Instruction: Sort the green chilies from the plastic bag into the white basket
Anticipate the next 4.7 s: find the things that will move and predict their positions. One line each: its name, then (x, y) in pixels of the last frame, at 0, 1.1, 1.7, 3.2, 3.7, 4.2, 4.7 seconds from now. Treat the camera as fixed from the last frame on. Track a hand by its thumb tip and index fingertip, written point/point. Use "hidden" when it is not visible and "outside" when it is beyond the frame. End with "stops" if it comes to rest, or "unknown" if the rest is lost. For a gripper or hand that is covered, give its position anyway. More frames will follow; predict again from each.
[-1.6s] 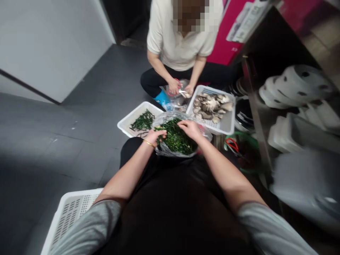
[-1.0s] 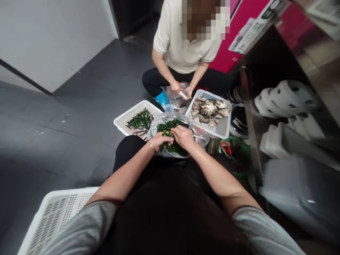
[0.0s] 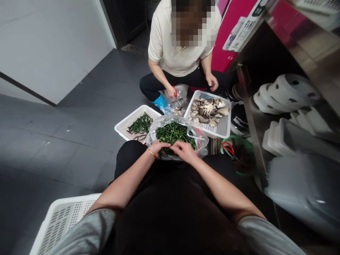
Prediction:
handful of green chilies: hidden hidden hidden hidden (173, 150) (161, 144) (170, 149)
right hand: (172, 146)/(173, 149) (178, 133)/(180, 135) (188, 143)/(190, 145) (179, 147)/(182, 146) (174, 156)/(177, 160) (180, 144)/(182, 145) (172, 145)/(177, 152)

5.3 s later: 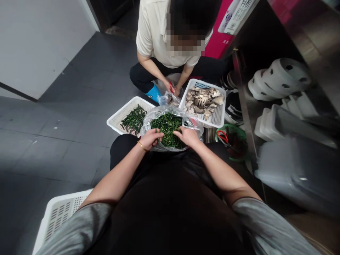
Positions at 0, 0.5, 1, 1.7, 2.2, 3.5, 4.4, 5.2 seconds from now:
handful of green chilies: (158, 137) (164, 142) (162, 142) (162, 138) (159, 145) (162, 142) (153, 148) (154, 140)
left hand: (165, 135)/(159, 136) (172, 136)/(166, 140) (170, 148)/(166, 149) (171, 138)/(168, 139) (168, 138)/(167, 142) (171, 137)/(167, 140) (159, 145)/(163, 144) (163, 135)/(160, 135)
right hand: (173, 132)/(178, 134) (169, 140)/(173, 143) (165, 140)/(171, 147) (169, 133)/(172, 135) (168, 131)/(170, 130) (169, 132)/(170, 129) (167, 127)/(165, 123) (169, 128)/(171, 129)

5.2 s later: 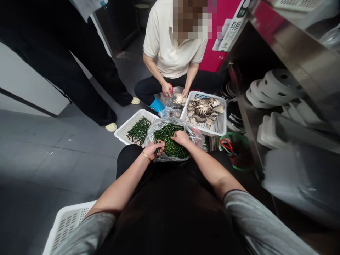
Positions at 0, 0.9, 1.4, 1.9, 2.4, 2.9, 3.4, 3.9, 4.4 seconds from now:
handful of green chilies: (158, 149) (163, 151) (157, 149) (157, 148) (159, 141) (162, 149) (160, 147) (152, 146) (164, 140)
left hand: (166, 144)/(164, 144) (172, 149)/(169, 151) (164, 141)/(160, 144) (165, 139)/(161, 141) (166, 133)/(162, 137) (169, 142)/(166, 143) (169, 148)/(168, 147) (158, 140)/(155, 140) (172, 141)/(170, 140)
right hand: (172, 138)/(175, 139) (171, 139)/(174, 144) (179, 146)/(178, 144) (170, 137)/(171, 137) (172, 145)/(174, 141) (169, 143)/(169, 144) (170, 140)/(173, 148) (167, 140)/(165, 140) (172, 136)/(172, 137)

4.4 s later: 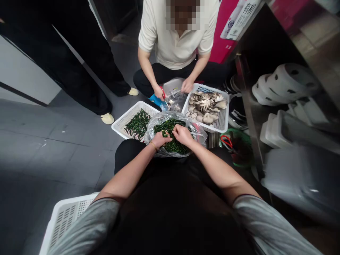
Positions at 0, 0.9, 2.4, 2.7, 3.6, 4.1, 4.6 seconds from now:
handful of green chilies: (164, 136) (153, 139) (152, 140) (154, 136) (155, 142) (156, 148) (152, 143)
left hand: (174, 138)/(171, 135) (160, 131)/(154, 131) (159, 133)/(158, 132) (163, 135)/(159, 134) (164, 143)/(162, 140) (165, 147)/(164, 143) (160, 140)/(158, 137)
right hand: (173, 132)/(173, 133) (168, 135)/(167, 135) (162, 135)/(161, 134) (165, 132)/(165, 134) (160, 136)/(164, 144) (169, 138)/(171, 142) (167, 131)/(169, 134)

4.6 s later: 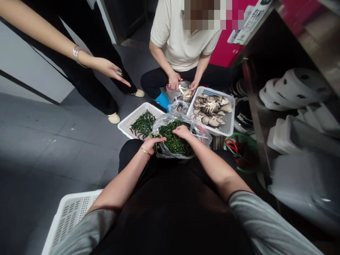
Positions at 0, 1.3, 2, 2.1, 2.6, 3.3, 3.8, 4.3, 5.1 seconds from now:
handful of green chilies: (157, 143) (160, 146) (162, 146) (165, 146) (164, 146) (163, 145) (167, 141) (174, 124) (138, 113)
left hand: (165, 140)/(163, 138) (167, 139)/(165, 138) (170, 139)/(168, 138) (172, 139)/(169, 139) (172, 146)/(170, 143) (171, 139)/(169, 136) (174, 136)/(174, 132) (180, 127)/(179, 118) (145, 114)/(138, 108)
right hand: (171, 132)/(173, 134) (183, 140)/(183, 136) (179, 133)/(179, 132) (176, 139)/(177, 137) (171, 139)/(175, 149) (178, 136)/(179, 136) (175, 138)/(174, 136) (178, 132)/(178, 133) (184, 123)/(187, 129)

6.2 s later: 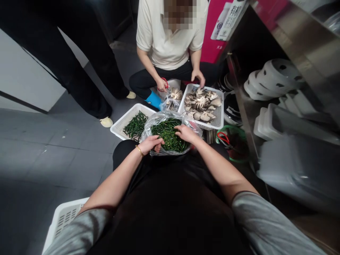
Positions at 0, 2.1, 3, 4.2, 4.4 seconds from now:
left hand: (165, 141)/(163, 144) (149, 107)/(147, 107) (155, 157)/(159, 152) (170, 136)/(170, 142) (170, 136)/(168, 142)
right hand: (174, 132)/(174, 131) (216, 123)/(215, 127) (198, 137)/(198, 130) (179, 140)/(179, 143) (174, 148)/(174, 152)

